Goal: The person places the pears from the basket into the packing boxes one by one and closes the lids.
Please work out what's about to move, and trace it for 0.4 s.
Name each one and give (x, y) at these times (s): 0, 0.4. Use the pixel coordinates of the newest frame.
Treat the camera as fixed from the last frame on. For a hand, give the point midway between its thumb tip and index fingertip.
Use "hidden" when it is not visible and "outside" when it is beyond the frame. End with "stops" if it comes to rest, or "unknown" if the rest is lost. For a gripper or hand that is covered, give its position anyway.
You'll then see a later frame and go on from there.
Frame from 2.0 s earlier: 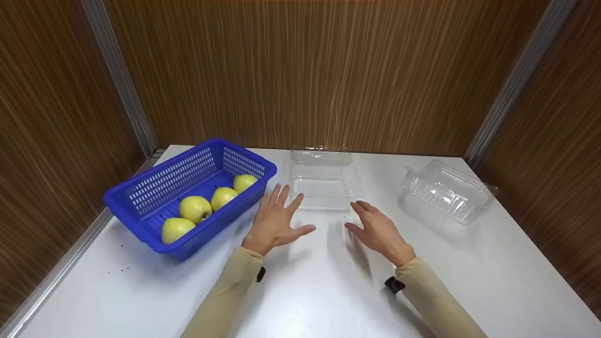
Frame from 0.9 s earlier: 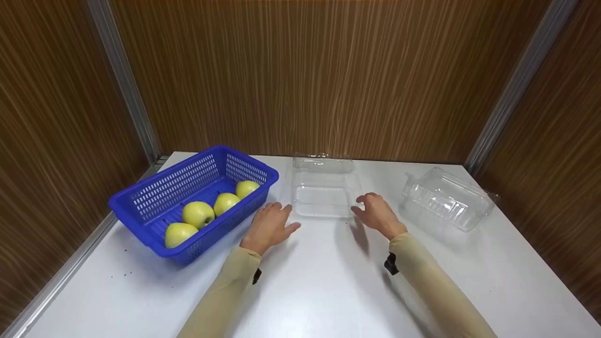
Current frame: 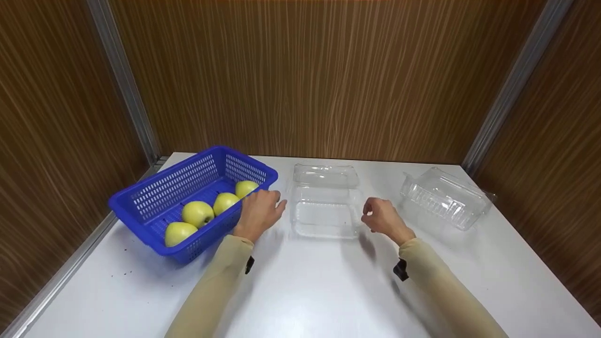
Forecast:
left hand: (286, 199) (274, 181)

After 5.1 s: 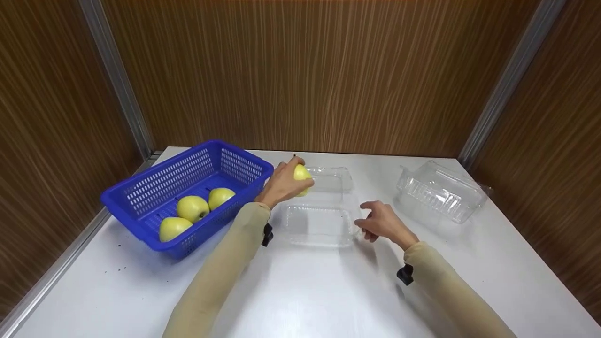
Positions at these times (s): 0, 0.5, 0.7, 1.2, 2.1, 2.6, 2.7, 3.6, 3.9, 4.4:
yellow pear: (300, 178) (314, 195) (320, 202) (334, 218) (339, 227) stops
left hand: (313, 171) (329, 189) (335, 197) (350, 209) (353, 209) (352, 210) (352, 210) (341, 202) (327, 194) (290, 182)

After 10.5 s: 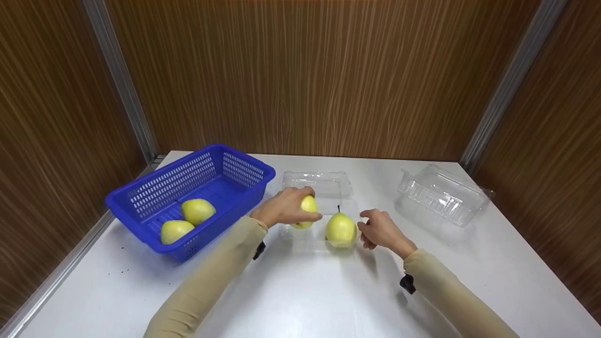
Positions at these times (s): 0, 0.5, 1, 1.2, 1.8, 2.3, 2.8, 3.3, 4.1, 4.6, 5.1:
yellow pear: (303, 212) (308, 223) (310, 231) (311, 231) (312, 231) (309, 231) stops
left hand: (322, 207) (325, 216) (327, 224) (328, 224) (329, 219) (327, 217) (327, 213) (321, 205) (301, 188) stops

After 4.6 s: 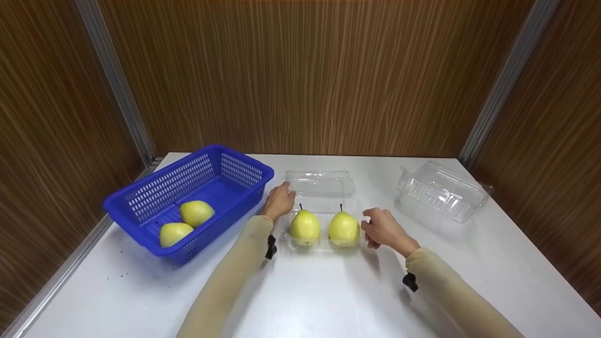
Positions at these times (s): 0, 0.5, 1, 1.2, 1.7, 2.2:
clear plastic clamshell box: (320, 211) (320, 211) (321, 211) (320, 210) (322, 203) (323, 199)

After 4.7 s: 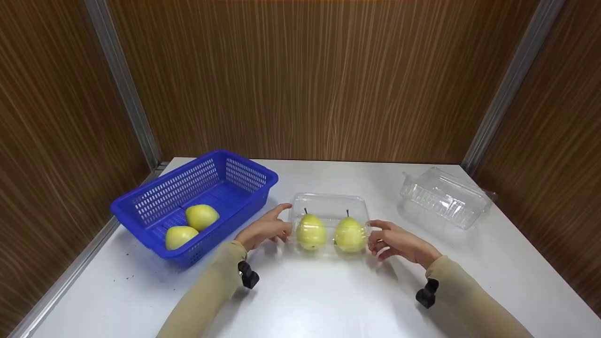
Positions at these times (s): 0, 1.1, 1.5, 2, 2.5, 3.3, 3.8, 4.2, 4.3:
clear plastic clamshell box: (330, 224) (328, 223) (329, 222) (328, 222) (328, 218) (327, 201) (325, 190) stops
yellow pear: (349, 235) (349, 231) (350, 230) (348, 229) (348, 226) (345, 206) (343, 195) (340, 190) (339, 190)
yellow pear: (311, 232) (311, 229) (310, 228) (311, 228) (310, 222) (312, 207) (311, 197) (309, 192) (308, 192)
left hand: (296, 216) (296, 218) (295, 218) (295, 217) (296, 213) (298, 202) (299, 194) stops
right hand: (373, 230) (374, 228) (373, 228) (372, 227) (373, 225) (384, 217) (403, 198) (427, 192) (431, 191)

